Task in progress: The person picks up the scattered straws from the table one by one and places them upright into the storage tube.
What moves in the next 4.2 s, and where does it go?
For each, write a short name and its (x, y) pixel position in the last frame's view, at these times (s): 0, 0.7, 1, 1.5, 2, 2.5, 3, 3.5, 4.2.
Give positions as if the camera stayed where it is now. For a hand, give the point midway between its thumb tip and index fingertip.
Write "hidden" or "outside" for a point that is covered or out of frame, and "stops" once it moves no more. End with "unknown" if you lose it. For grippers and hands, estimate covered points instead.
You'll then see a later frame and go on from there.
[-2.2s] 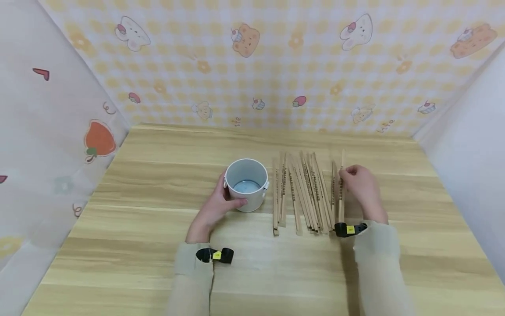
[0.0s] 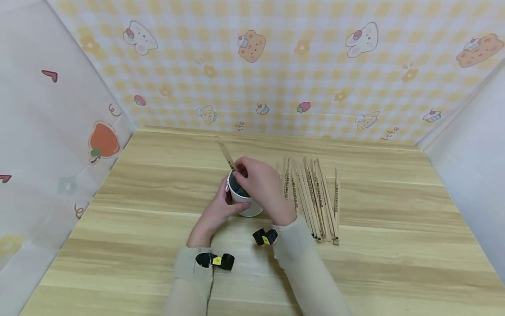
straw in brown paper wrapper: (336, 204) (336, 204) (336, 204) (336, 204) (336, 204) (337, 202) (333, 199) (335, 196) (334, 158)
right hand: (231, 171) (234, 165) (246, 163) (298, 170) (332, 180) (338, 192) (335, 200) (338, 196) (336, 159)

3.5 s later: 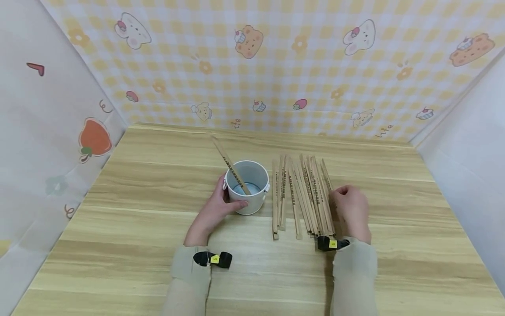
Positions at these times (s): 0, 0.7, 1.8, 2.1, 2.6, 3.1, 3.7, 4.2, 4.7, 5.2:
straw in brown paper wrapper: (331, 193) (333, 156) (268, 133) (254, 146) (242, 157) (238, 159) stops
right hand: (335, 194) (334, 157) (266, 146) (254, 153) (244, 165) (240, 167) (251, 157) (289, 154) (313, 163) (317, 174)

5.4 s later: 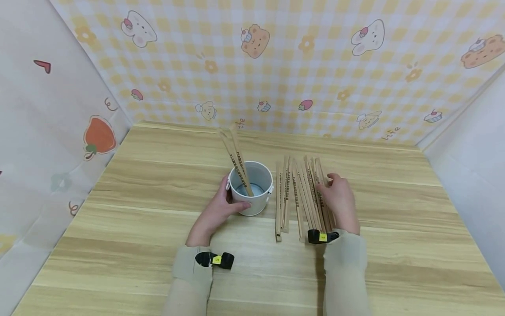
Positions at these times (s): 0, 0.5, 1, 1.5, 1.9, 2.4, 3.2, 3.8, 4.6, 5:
straw in brown paper wrapper: (327, 195) (325, 194) (324, 193) (324, 193) (325, 193) (327, 191) (334, 165) (330, 151) (284, 141) (262, 156)
right hand: (322, 180) (322, 185) (323, 191) (324, 192) (324, 191) (325, 186) (335, 162) (330, 152) (280, 150) (261, 159)

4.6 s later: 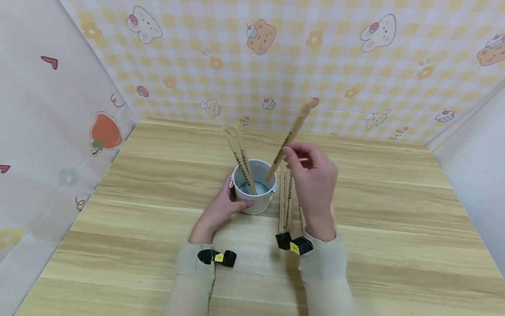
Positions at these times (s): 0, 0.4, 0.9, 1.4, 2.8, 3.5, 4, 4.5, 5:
straw in brown paper wrapper: (289, 140) (266, 155) (262, 157) (262, 158) (254, 156) stops
right hand: (284, 149) (265, 158) (260, 163) (261, 163) (279, 161) (304, 158) (332, 162) (330, 175) (324, 183)

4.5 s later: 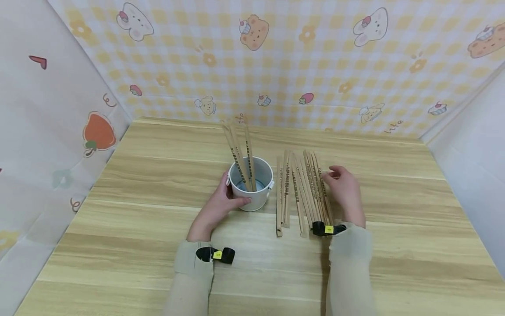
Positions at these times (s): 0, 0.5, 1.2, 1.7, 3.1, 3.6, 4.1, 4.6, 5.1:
straw in brown paper wrapper: (324, 189) (322, 188) (321, 188) (325, 184) (316, 131) (281, 143) (270, 154) (268, 155) (251, 151)
right hand: (326, 170) (320, 179) (319, 179) (325, 174) (299, 144) (273, 154) (266, 165) stops

